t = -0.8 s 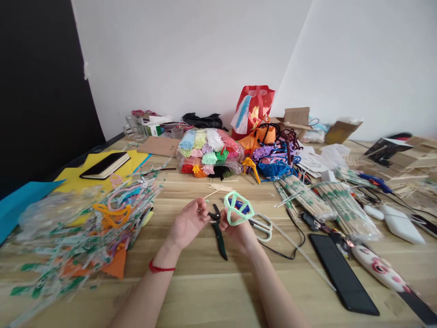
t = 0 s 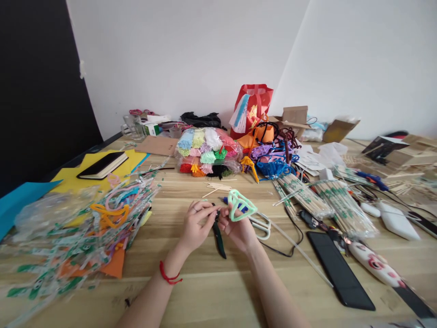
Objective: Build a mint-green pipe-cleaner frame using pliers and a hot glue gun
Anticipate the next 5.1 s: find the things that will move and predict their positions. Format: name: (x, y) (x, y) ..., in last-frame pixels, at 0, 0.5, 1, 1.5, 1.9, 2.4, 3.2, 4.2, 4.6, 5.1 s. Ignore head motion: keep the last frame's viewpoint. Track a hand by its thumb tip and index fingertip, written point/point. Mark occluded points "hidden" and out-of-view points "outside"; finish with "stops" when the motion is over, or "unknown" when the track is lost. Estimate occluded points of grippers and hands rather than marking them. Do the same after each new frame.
mint-green pipe-cleaner frame: (241, 206) (227, 209) (224, 209) (226, 209) (229, 209) (238, 205) (227, 210) stops
left hand: (215, 214)/(222, 208) (214, 217)/(222, 213) (216, 220)/(222, 216) (217, 220)/(223, 217) (213, 214)/(215, 215) (210, 211)/(214, 211) (214, 216)/(221, 210) stops
right hand: (229, 206)/(226, 212) (218, 211)/(217, 211) (219, 213)/(220, 215) (220, 214)/(219, 214) (219, 212)/(219, 214) (228, 208)/(223, 209) (219, 212)/(218, 212) stops

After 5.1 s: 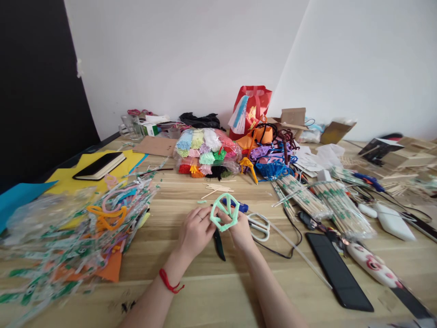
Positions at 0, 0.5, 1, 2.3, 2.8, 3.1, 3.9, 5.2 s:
left hand: (214, 220)/(220, 210) (214, 220)/(220, 211) (213, 218)/(219, 212) (214, 220)/(220, 211) (211, 218)/(217, 211) (214, 220)/(219, 214) (214, 220)/(220, 211) (212, 210)/(211, 210)

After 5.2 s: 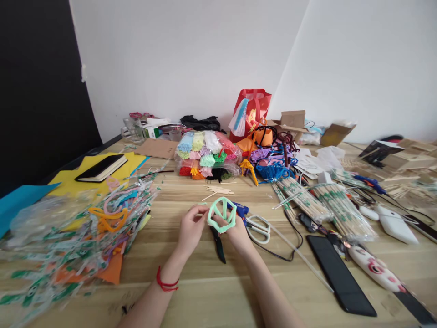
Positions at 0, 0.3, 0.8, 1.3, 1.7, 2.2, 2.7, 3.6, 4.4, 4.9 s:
mint-green pipe-cleaner frame: (222, 214) (215, 225) (213, 220) (215, 218) (213, 218) (222, 214) (221, 216) (217, 222) (204, 211) (206, 212)
left hand: (213, 212)/(211, 212) (221, 221)/(216, 220) (214, 213)/(215, 219) (210, 213)/(213, 220) (209, 212)/(212, 212) (205, 208)/(209, 215) (220, 221)/(217, 216) (209, 210)/(212, 214) (199, 203)/(203, 205) (208, 209)/(211, 210)
right hand: (214, 216)/(213, 223) (208, 226)/(209, 232) (210, 220)/(212, 228) (215, 214)/(213, 228) (213, 216)/(212, 225) (223, 210)/(221, 208) (222, 214)/(221, 210) (221, 217)/(222, 214) (213, 221)/(211, 211) (219, 217)/(215, 211)

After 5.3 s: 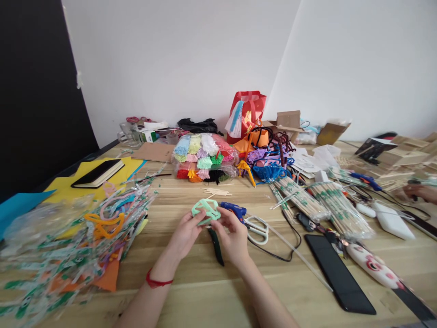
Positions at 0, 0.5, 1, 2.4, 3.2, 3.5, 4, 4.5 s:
mint-green pipe-cleaner frame: (206, 212) (206, 213) (208, 213) (208, 225) (199, 207) stops
blue hot glue gun: (236, 210) (236, 210) (236, 210) (234, 208) (237, 200) (230, 205) stops
left hand: (206, 211)/(208, 209) (206, 210)/(197, 203) (212, 222)/(214, 207) (204, 225)/(207, 216) (201, 214)/(200, 209) (199, 212)/(195, 206) (199, 213)/(196, 210) (199, 213)/(196, 210)
right hand: (213, 223)/(215, 209) (215, 220)/(211, 214) (216, 217)/(215, 208) (230, 212)/(243, 209) (232, 210)/(248, 195) (232, 216)/(239, 196) stops

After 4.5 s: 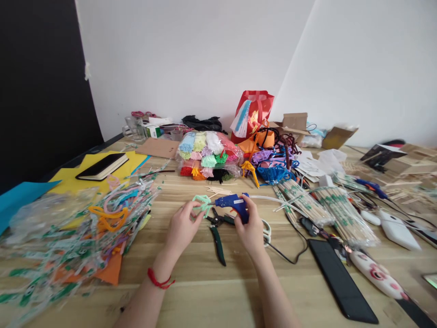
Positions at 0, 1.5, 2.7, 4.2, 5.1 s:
mint-green pipe-cleaner frame: (201, 204) (200, 203) (200, 203) (194, 213) (194, 213)
blue hot glue gun: (234, 204) (235, 203) (237, 203) (235, 201) (220, 203)
left hand: (203, 212)/(200, 209) (202, 211)/(200, 208) (202, 212)/(200, 209) (221, 223)/(220, 227) (227, 226)/(229, 222)
right hand: (238, 216)/(242, 197) (237, 215)/(243, 197) (232, 214)/(258, 192) (247, 213)/(256, 195) (232, 217)/(254, 198)

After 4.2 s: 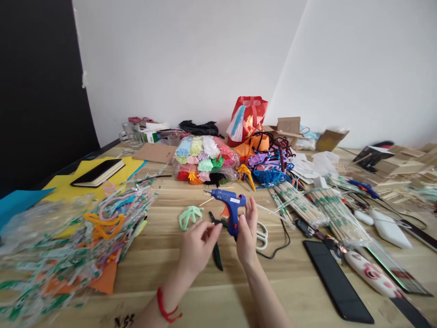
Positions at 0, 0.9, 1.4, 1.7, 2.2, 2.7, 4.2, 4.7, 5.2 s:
mint-green pipe-cleaner frame: (190, 217) (190, 217) (190, 217) (190, 217) (191, 218) (193, 220) (194, 207) stops
blue hot glue gun: (230, 204) (216, 206) (226, 212) (233, 209) (232, 214) stops
left hand: (217, 226)/(216, 230) (223, 229)/(226, 226) (228, 237)/(230, 235) (201, 226)/(203, 234) (182, 218)/(187, 212) (191, 220)/(193, 218) (192, 212)/(197, 210) stops
right hand: (242, 216)/(251, 198) (228, 220)/(249, 201) (222, 217)/(217, 217) (231, 213)/(228, 213) (251, 206)/(236, 202) (249, 206)/(238, 198) (228, 218)/(236, 202) (228, 218)/(236, 207) (228, 220)/(236, 208)

